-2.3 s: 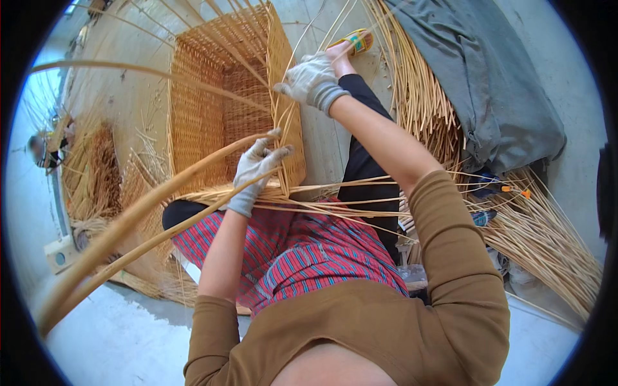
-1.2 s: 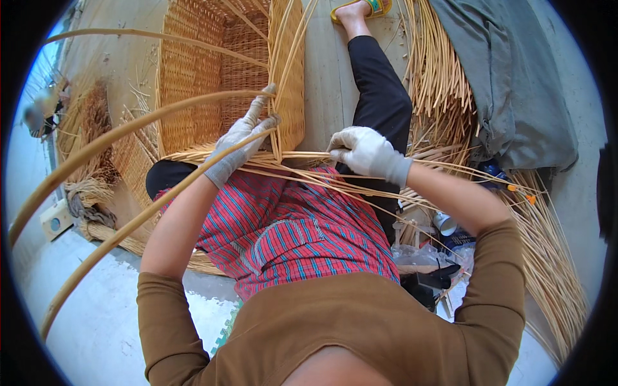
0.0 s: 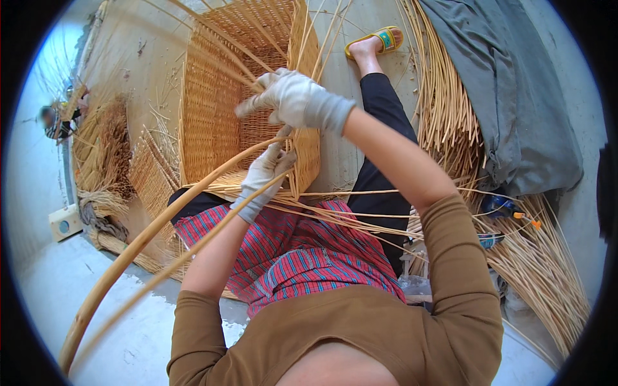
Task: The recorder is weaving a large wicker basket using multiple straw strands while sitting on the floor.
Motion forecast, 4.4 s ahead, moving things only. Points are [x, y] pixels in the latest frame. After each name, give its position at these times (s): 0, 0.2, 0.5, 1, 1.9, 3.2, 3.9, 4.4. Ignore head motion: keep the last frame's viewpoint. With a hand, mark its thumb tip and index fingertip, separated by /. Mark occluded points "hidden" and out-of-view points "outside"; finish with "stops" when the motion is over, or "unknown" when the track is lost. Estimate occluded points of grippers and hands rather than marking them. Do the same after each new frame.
large rectangular wicker basket: [246, 106] [251, 104] [251, 104] [245, 111] [258, 119] [245, 106] [247, 114] [251, 121]
left hand: [293, 156]/[283, 125] [294, 155]/[290, 124] [308, 173]/[297, 135] [306, 147]/[289, 127] [311, 179]/[297, 163] [291, 176]/[301, 155] [279, 155]/[299, 141] [288, 149]/[293, 143]
right hand: [273, 115]/[243, 106] [299, 69]/[290, 52] [299, 143]/[281, 107] [292, 133]/[301, 110] [306, 146]/[311, 140] [269, 201]/[262, 201] [271, 184]/[282, 157] [272, 92]/[266, 61]

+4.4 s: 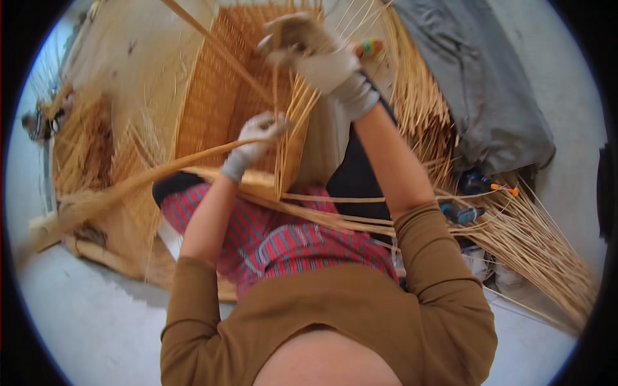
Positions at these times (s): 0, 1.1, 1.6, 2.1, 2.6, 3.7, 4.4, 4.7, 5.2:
large rectangular wicker basket: [247, 101] [254, 107] [247, 111] [253, 117] [254, 110] [251, 109] [251, 94] [250, 89] [254, 87]
left hand: [280, 128]/[285, 123] [279, 121]/[291, 113] [290, 142]/[287, 111] [282, 111]/[309, 108] [297, 133]/[297, 120] [286, 96]/[293, 100] [296, 112]/[300, 104] [290, 104]/[297, 98] [287, 101]/[299, 99]
right hand: [281, 58]/[279, 34] [311, 89]/[327, 80] [273, 91]/[256, 67] [350, 63]/[358, 56] [297, 95]/[311, 98] [283, 109]/[284, 89] [318, 58]/[333, 48] [324, 75]/[337, 69] [318, 82]/[328, 83]

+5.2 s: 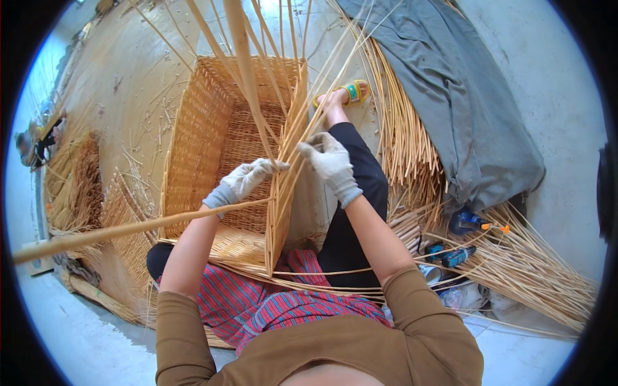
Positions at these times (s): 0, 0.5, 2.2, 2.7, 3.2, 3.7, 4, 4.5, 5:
large rectangular wicker basket: [237, 156] [234, 156] [229, 162] [233, 167] [237, 163] [238, 159] [234, 160] [238, 169] [236, 174]
left hand: [271, 172]/[284, 166] [277, 182]/[278, 167] [259, 142]/[280, 149] [284, 149]/[277, 144] [281, 152]/[284, 138] [287, 150]/[279, 152] [285, 149]/[282, 150] [279, 147]/[286, 139] [282, 157]/[286, 142]
right hand: [303, 144]/[313, 143] [263, 151]/[255, 119] [258, 177]/[267, 165] [278, 84]/[279, 68] [310, 103]/[323, 91] [298, 102]/[305, 89] [301, 106]/[310, 96] [315, 108]/[320, 105] [292, 105]/[295, 73]

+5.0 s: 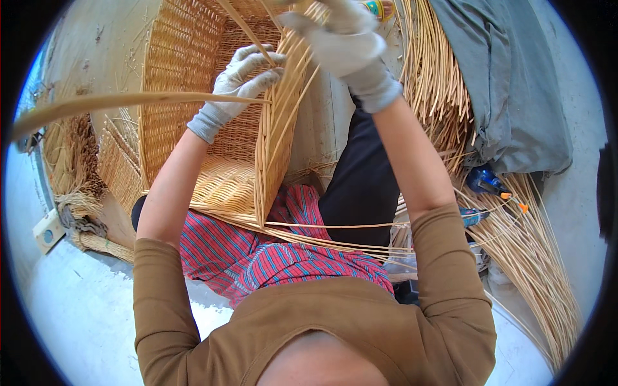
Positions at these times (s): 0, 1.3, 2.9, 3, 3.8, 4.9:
large rectangular wicker basket: [218, 108] [223, 99] [199, 88] [219, 84] [241, 91] [224, 107]
left hand: [276, 82]/[281, 63] [227, 39]/[238, 12] [275, 75]/[277, 46] [288, 78]/[292, 52] [303, 160]/[295, 140] [309, 119]/[296, 117]
right hand: [281, 16]/outside [253, 135]/[287, 121] [276, 18]/[285, 17] [297, 27]/[303, 21] [330, 43]/[338, 35] [345, 97]/[327, 99]

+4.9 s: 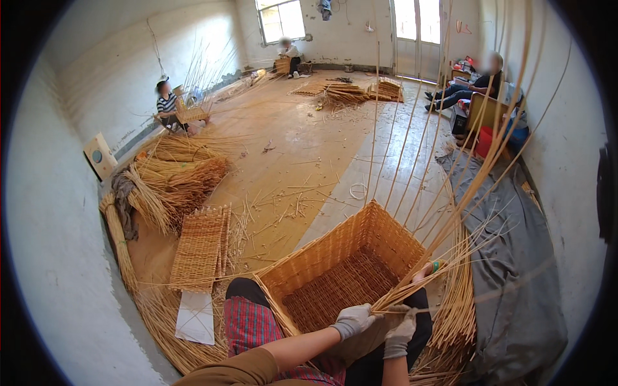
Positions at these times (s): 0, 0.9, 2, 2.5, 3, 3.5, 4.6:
large rectangular wicker basket: [338, 282] [356, 274] [350, 272] [353, 270] [351, 277] [350, 282] [352, 277]
left hand: [377, 316]/[368, 313] [368, 297]/[367, 277] [395, 282]/[394, 280] [390, 287]/[398, 283] [394, 284]/[399, 283] [394, 284]/[397, 285] [395, 283]/[401, 275]
right hand: [405, 309]/[396, 307] [364, 289]/[354, 290] [405, 255]/[406, 245] [429, 254]/[436, 251] [432, 270]/[436, 267] [415, 288]/[420, 284] [410, 263]/[409, 241]

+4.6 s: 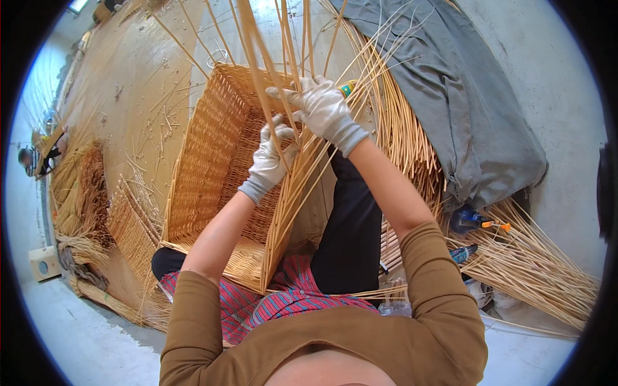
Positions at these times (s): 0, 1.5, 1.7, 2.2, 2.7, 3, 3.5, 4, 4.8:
large rectangular wicker basket: [237, 174] [241, 174] [242, 172] [243, 173] [247, 168] [245, 169] [246, 169] [250, 166] [242, 170]
left hand: [295, 145]/[296, 131] [289, 135]/[302, 131] [293, 137]/[307, 134] [292, 111]/[301, 126] [312, 128]/[314, 122] [302, 134]/[307, 128] [300, 119]/[311, 123] [305, 131]/[306, 110] [311, 127]/[309, 114]
right hand: [297, 113]/[277, 88] [304, 147]/[313, 139] [313, 148]/[313, 143] [294, 135]/[298, 101] [335, 83]/[344, 81] [338, 89]/[353, 82] [342, 120]/[344, 103] [298, 88]/[284, 73] [306, 125]/[308, 122]

